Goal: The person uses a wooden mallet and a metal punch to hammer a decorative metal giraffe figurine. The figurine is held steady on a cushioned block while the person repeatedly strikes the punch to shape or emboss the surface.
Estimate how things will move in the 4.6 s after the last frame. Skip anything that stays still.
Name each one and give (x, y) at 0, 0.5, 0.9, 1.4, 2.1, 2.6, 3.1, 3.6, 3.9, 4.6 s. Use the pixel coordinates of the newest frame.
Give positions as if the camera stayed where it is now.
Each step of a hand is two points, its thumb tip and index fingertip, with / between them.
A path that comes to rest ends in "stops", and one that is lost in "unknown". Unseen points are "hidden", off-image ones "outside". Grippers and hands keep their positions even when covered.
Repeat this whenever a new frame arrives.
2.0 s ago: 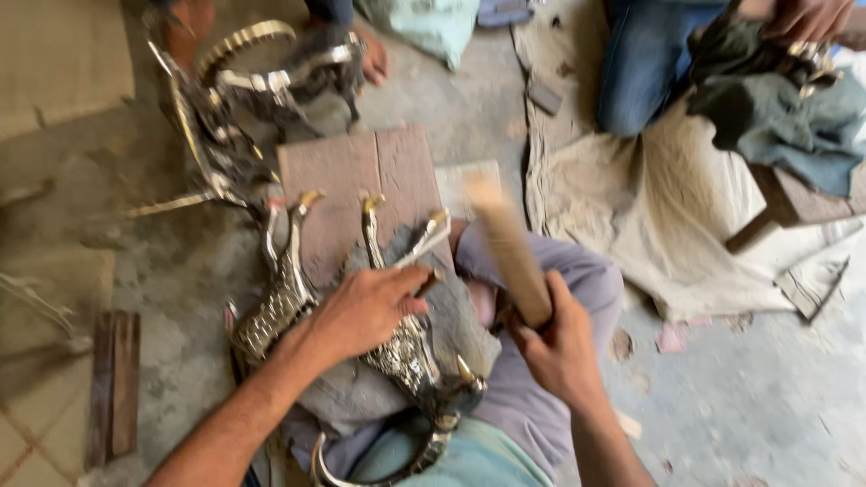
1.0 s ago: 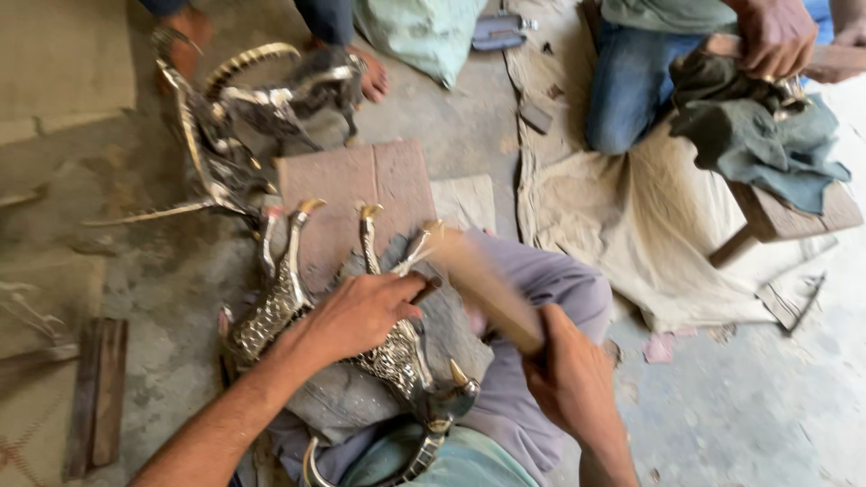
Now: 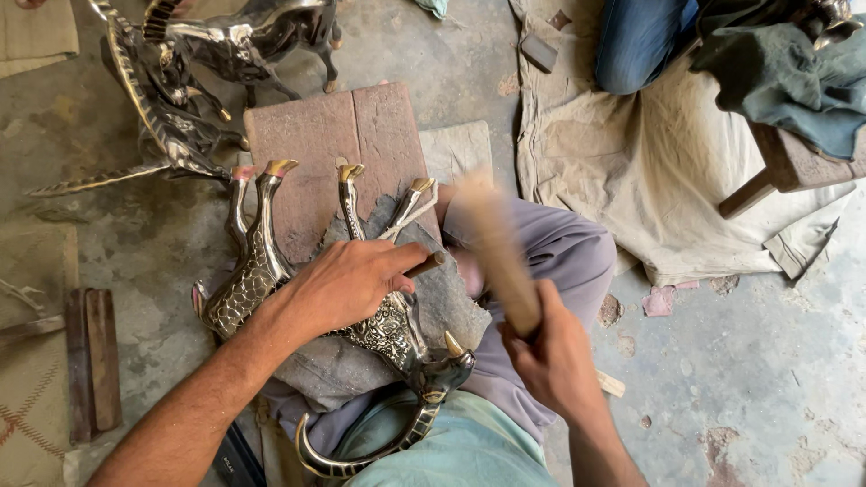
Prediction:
wooden mallet stick: (505, 271) (526, 255) (552, 241) (553, 233) (418, 146) (448, 131) (387, 149) (466, 158) (467, 147) (382, 160)
metal punch: (424, 266) (403, 248) (297, 245) (285, 265) (329, 243) (332, 242) (334, 243) (339, 243) (336, 242) (330, 254)
left hand: (407, 278)/(425, 254) (406, 269)/(406, 241) (330, 258)/(301, 233) (314, 274)/(288, 253) (356, 257)/(324, 243) (359, 256)/(326, 242) (362, 257)/(330, 244) (361, 256)/(330, 242) (359, 255)/(333, 245) (358, 262)/(332, 257)
right hand: (507, 324)/(528, 299) (523, 314)/(545, 298) (531, 302)/(551, 287) (526, 296)/(550, 278) (458, 149)/(431, 115) (411, 138)/(397, 123) (442, 161)/(399, 122) (450, 155)/(429, 140) (449, 145)/(422, 125) (426, 148)/(373, 132)

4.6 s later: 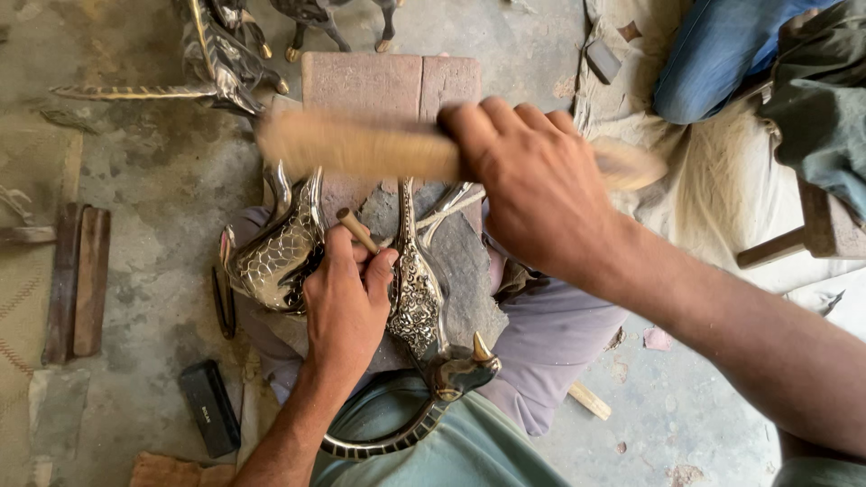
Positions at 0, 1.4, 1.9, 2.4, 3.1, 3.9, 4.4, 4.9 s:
wooden mallet stick: (457, 153) (540, 180) (563, 167) (506, 162) (515, 147) (523, 165) (467, 178) (482, 173)
metal punch: (364, 237) (373, 243) (369, 239) (365, 251) (371, 246) (373, 247) (375, 248) (357, 255)
right hand: (509, 151)/(454, 120) (497, 173)/(489, 145) (514, 164)/(500, 131) (521, 162)/(474, 120) (508, 140)/(471, 125) (524, 159)/(484, 137) (524, 180)/(486, 145) (522, 165)/(488, 128)

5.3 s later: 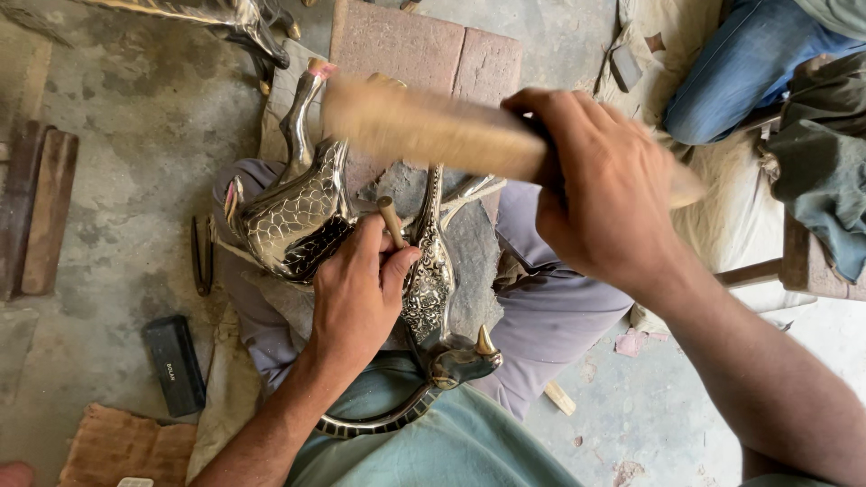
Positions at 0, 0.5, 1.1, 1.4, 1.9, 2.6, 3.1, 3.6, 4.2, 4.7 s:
wooden mallet stick: (511, 146) (509, 140) (531, 155) (525, 137) (560, 186) (594, 168) (598, 176) (590, 174) (521, 151) (563, 186)
metal punch: (395, 229) (394, 231) (394, 232) (396, 234) (397, 237) (392, 239) (395, 229) (395, 246) stops
left hand: (416, 249)/(393, 233) (416, 251)/(391, 242) (415, 252)/(392, 240) (415, 252)/(392, 242) (414, 254)/(393, 246) (410, 249)/(390, 245) (416, 248)/(393, 236) (411, 262)/(390, 252) stops
right hand: (564, 172)/(522, 111) (571, 178)/(526, 125) (560, 162)/(538, 120) (555, 183)/(537, 115) (565, 178)/(523, 150) (568, 161)/(535, 136) (584, 174)/(549, 146) (563, 168)/(534, 133) (558, 172)/(534, 121) (563, 183)/(526, 156)

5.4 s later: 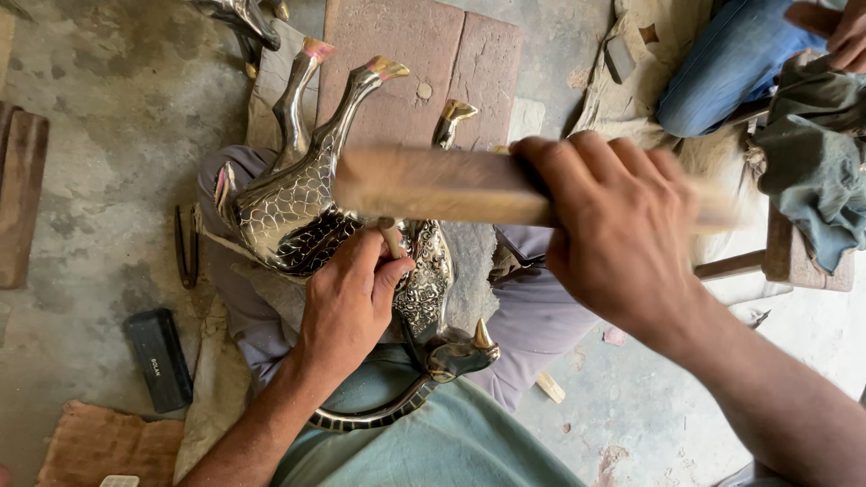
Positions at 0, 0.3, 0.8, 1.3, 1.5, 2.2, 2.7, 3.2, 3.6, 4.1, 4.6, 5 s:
wooden mallet stick: (539, 191) (566, 212) (575, 181) (587, 194) (578, 206) (522, 188) (575, 216) (545, 217) (567, 230) (528, 238) (554, 208) (560, 182)
metal punch: (394, 242) (397, 246) (399, 238) (401, 231) (377, 248) (392, 254) (394, 265) (393, 264) (394, 267) (399, 268) (400, 255) (402, 247)
left hand: (410, 259)/(393, 250) (410, 258)/(393, 248) (412, 254)/(397, 240) (413, 248)/(398, 234) (401, 259)/(387, 248) (406, 271)/(390, 260) (406, 273)/(388, 265) (406, 277)/(390, 270) (406, 280)/(390, 269) (408, 278)/(393, 269) (413, 264)/(400, 241) (413, 268)/(401, 248)
right hand: (566, 196)/(536, 158) (554, 200)/(544, 174) (580, 178)/(550, 141) (583, 191)/(562, 160) (591, 199)/(567, 161) (568, 212)/(538, 155) (555, 212)/(540, 187) (565, 215)/(543, 179) (562, 218)/(542, 189) (573, 229)/(550, 204) (573, 199)/(543, 172) (559, 220)/(576, 166)

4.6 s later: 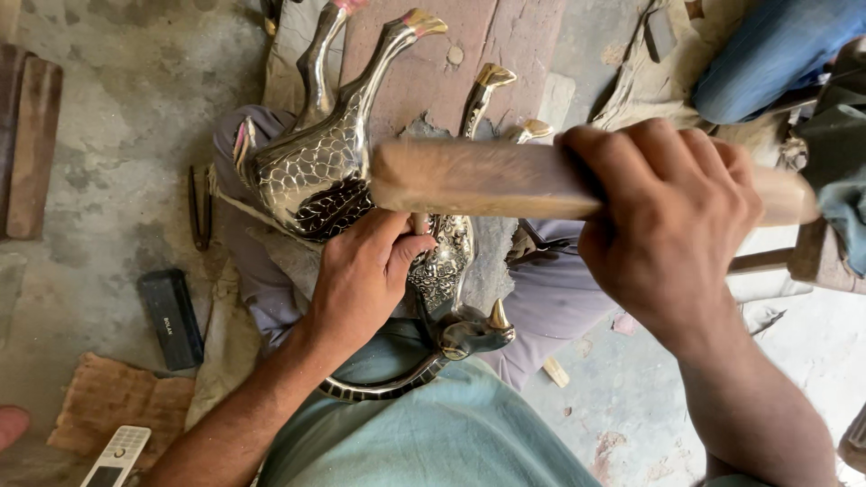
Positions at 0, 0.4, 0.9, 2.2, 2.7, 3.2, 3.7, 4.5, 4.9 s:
wooden mallet stick: (589, 184) (599, 156) (635, 224) (550, 148) (569, 143) (539, 103) (558, 160) (560, 175) (558, 176)
metal punch: (421, 226) (423, 217) (400, 169) (362, 157) (414, 155) (432, 154) (435, 164) (438, 176) (439, 184)
left hand: (433, 236)/(422, 211) (432, 240)/(421, 219) (421, 185)/(405, 161) (372, 187)/(362, 169) (432, 185)/(405, 163) (444, 181)/(426, 148) (446, 188)/(429, 164) (450, 194)/(435, 166) (448, 200)/(433, 175)
right hand: (611, 176)/(581, 144) (595, 197)/(620, 139) (580, 255)/(603, 258) (536, 125)/(571, 86) (595, 155)/(593, 99) (593, 153)/(598, 113) (582, 173)/(586, 141) (573, 190)/(592, 158) (583, 193)/(587, 160)

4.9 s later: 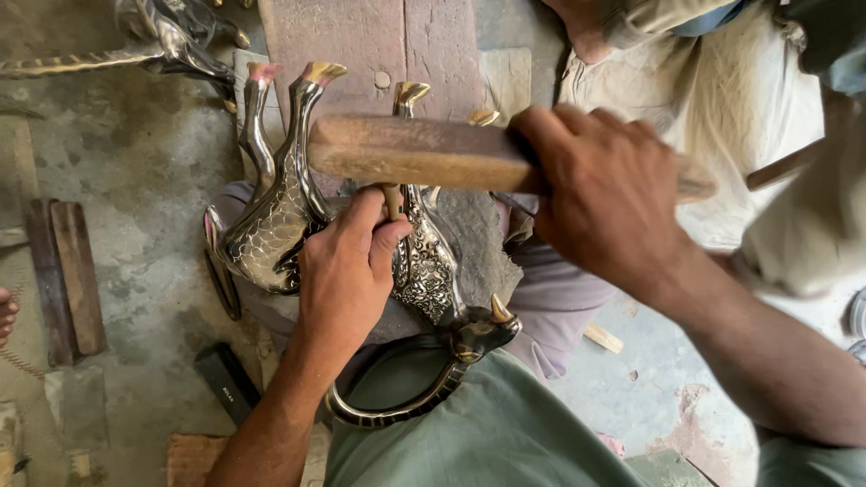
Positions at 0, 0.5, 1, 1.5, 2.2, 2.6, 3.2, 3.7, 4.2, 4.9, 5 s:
wooden mallet stick: (507, 160) (489, 142) (509, 173) (505, 161) (510, 187) (509, 217) (513, 222) (495, 232) (510, 198) (484, 219) (457, 219)
metal punch: (395, 204) (389, 216) (398, 218) (404, 220) (416, 235) (416, 252) (416, 253) (411, 256) (407, 260) hidden hidden
left hand: (407, 217)/(388, 198) (409, 228)/(390, 220) (411, 232)/(389, 207) (414, 239)/(400, 205) (416, 256)/(416, 221) (416, 260)/(419, 232) (415, 272)/(419, 237) (409, 271)/(414, 241) (408, 276)/(401, 252) (400, 273)/(392, 265) (399, 273)/(392, 260)
right hand: (539, 167)/(528, 136) (552, 193)/(536, 143) (567, 191)/(545, 151) (560, 200)/(542, 161) (559, 222)/(541, 184) (552, 228)/(546, 190) (541, 242)/(543, 205) (538, 237)/(540, 204) (541, 217)/(531, 181) (528, 207)/(510, 184) (508, 211)/(495, 189)

